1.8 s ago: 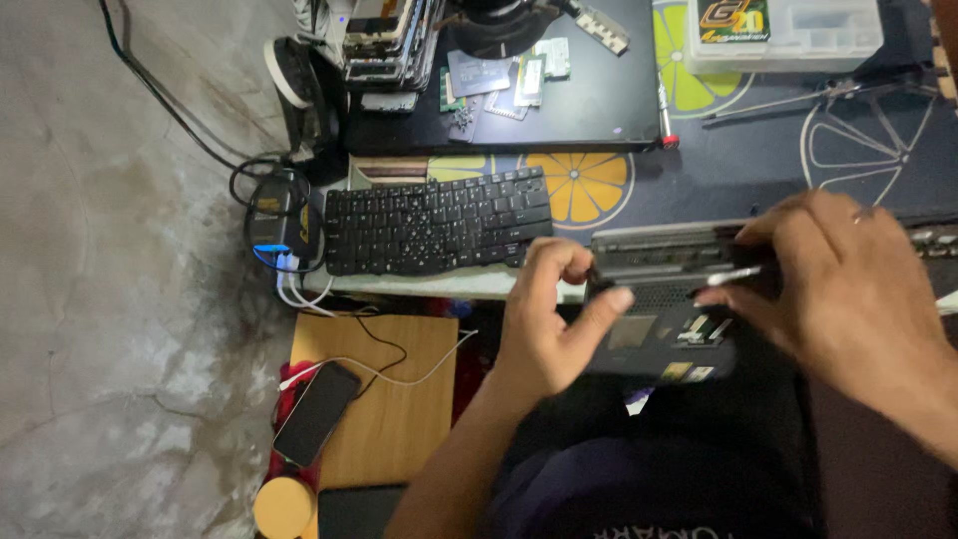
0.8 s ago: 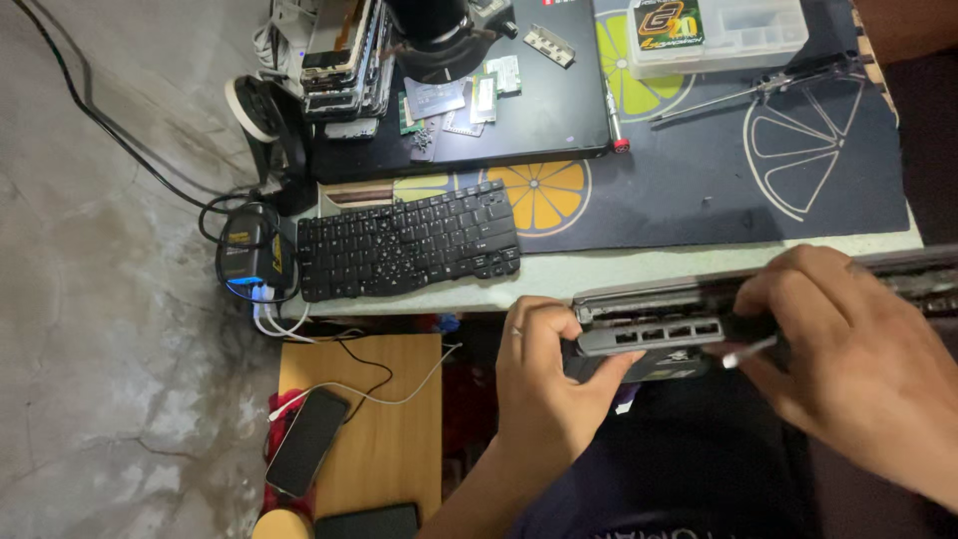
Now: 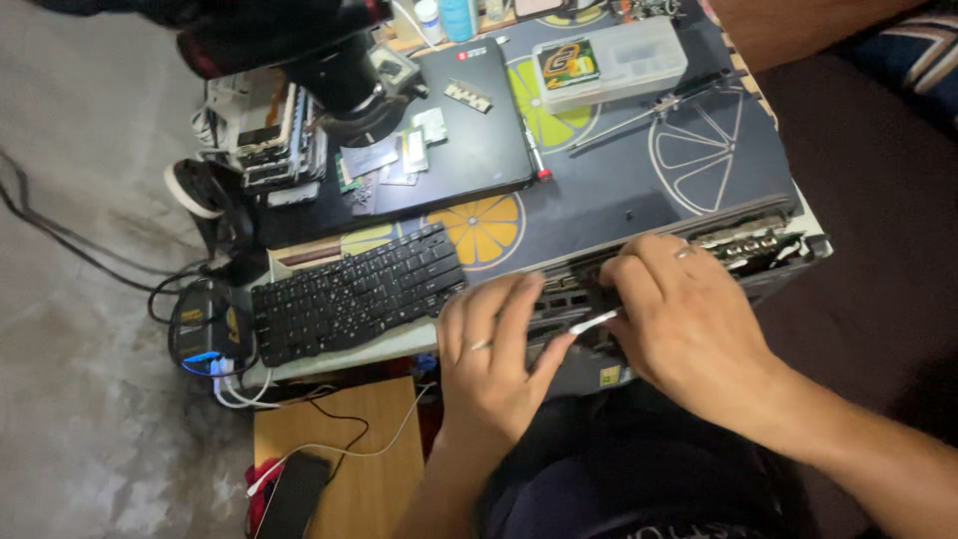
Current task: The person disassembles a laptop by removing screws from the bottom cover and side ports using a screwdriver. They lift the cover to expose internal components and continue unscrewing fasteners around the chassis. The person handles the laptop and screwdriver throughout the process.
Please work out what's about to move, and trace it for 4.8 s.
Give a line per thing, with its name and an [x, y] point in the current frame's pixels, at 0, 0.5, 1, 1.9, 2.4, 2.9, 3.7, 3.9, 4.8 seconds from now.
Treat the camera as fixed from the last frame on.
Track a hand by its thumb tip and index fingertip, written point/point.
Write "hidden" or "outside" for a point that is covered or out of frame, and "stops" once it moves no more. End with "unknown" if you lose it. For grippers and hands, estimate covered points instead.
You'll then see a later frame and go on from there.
dark gray laptop: [636, 307] [657, 315] [665, 305] [658, 310] [632, 303] [616, 308] [630, 316] [634, 329] [642, 344]
thin metal pry tool: [594, 322] [595, 306] [807, 294] [793, 313] hidden hidden hidden hidden [548, 357]
left hand: [558, 334]/[527, 284] [584, 322]/[569, 279] [590, 319]/[558, 276] [593, 327]/[558, 290] [587, 328]/[555, 291] [599, 324]/[553, 298] [589, 318]/[549, 297] [565, 308]/[542, 287] [509, 299]/[508, 243]
right hand: [617, 322]/[612, 276] [609, 319]/[608, 265] [753, 296]/[817, 224] [731, 298]/[814, 251] [704, 273]/[682, 220] [676, 264]/[653, 215] [673, 251]/[652, 219] [685, 244]/[662, 213] [551, 346]/[547, 286]

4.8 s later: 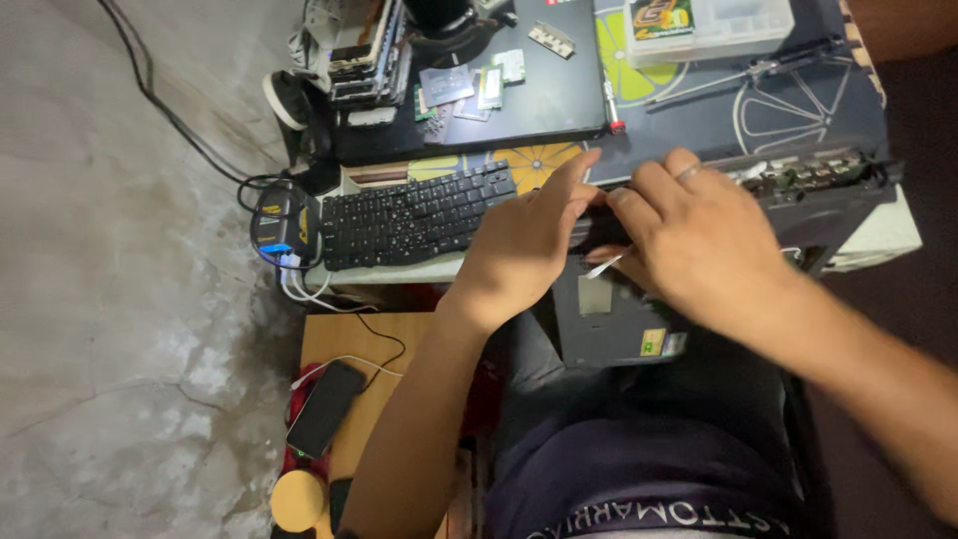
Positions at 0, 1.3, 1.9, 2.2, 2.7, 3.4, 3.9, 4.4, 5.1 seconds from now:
dark gray laptop: [704, 262] [688, 301] [725, 304] [723, 302] [724, 300] [713, 306] [727, 304] [723, 306] [715, 289]
thin metal pry tool: [606, 266] [913, 241] [919, 298] [908, 304] [901, 322] [742, 171] [664, 97] [634, 136] [642, 152]
red-capped silver screwdriver: [609, 100] [609, 100] [609, 100] [609, 100] [609, 100] [609, 100] [609, 100] [609, 100] [614, 131]
left hand: [580, 205]/[590, 148] [862, 192]/[856, 193] [882, 224]/[878, 233] [879, 229]/[877, 235] [872, 239]/[867, 257] [848, 261]/[857, 259] [858, 253]/[865, 259] [851, 252]/[828, 265] [839, 232]/[854, 239]
right hand: [610, 258]/[619, 196] [835, 259]/[837, 233] [822, 301]/[855, 269] [818, 309]/[867, 259] [815, 303]/[875, 263] [868, 271]/[874, 242] [680, 106]/[683, 94] [632, 110]/[640, 105] [627, 143]/[624, 131]

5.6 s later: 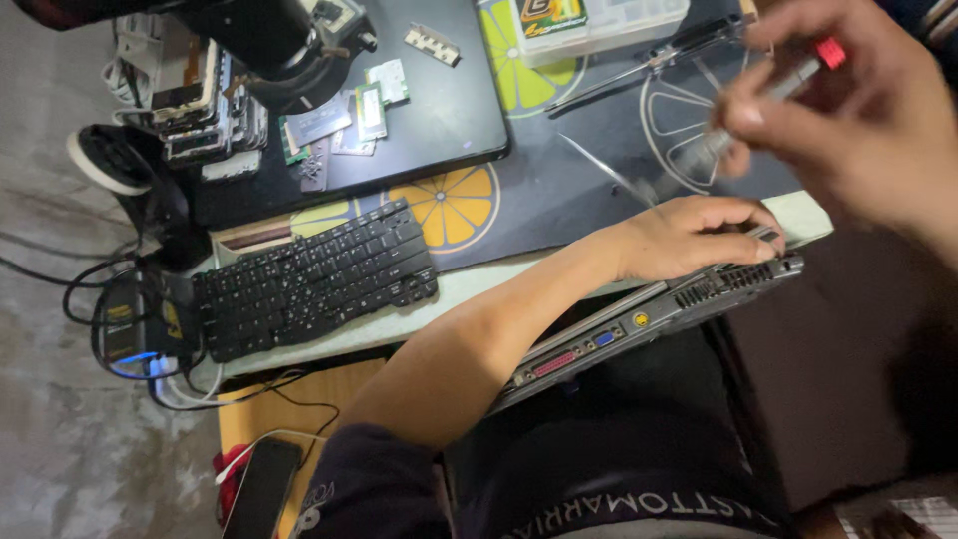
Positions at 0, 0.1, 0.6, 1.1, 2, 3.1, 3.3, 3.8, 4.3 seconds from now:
dark gray laptop: [647, 317] [647, 318] [649, 319] [662, 324] [636, 326] [663, 337] stops
thin metal pry tool: [606, 169] [658, 219] [576, 146] stops
red-capped silver screwdriver: [771, 97] [812, 123] [622, 85] [556, 123] [708, 73] [861, 253] hidden hidden hidden
left hand: [767, 254]/[790, 245] [760, 255]/[778, 248] [774, 261]/[795, 255] [783, 263]/[768, 262] [754, 258]/[772, 252] [789, 277]/[795, 272] [783, 281]/[795, 265] [777, 292]/[799, 261] [769, 278]/[809, 244]
right hand: [747, 108]/[756, 41] [774, 134]/[797, 67] [619, 94]/[647, 81] [551, 150]/[555, 126] [714, 103]/[689, 70] [850, 277]/[836, 246] [794, 309]/[771, 275] [757, 303]/[777, 252] [753, 298]/[792, 271]

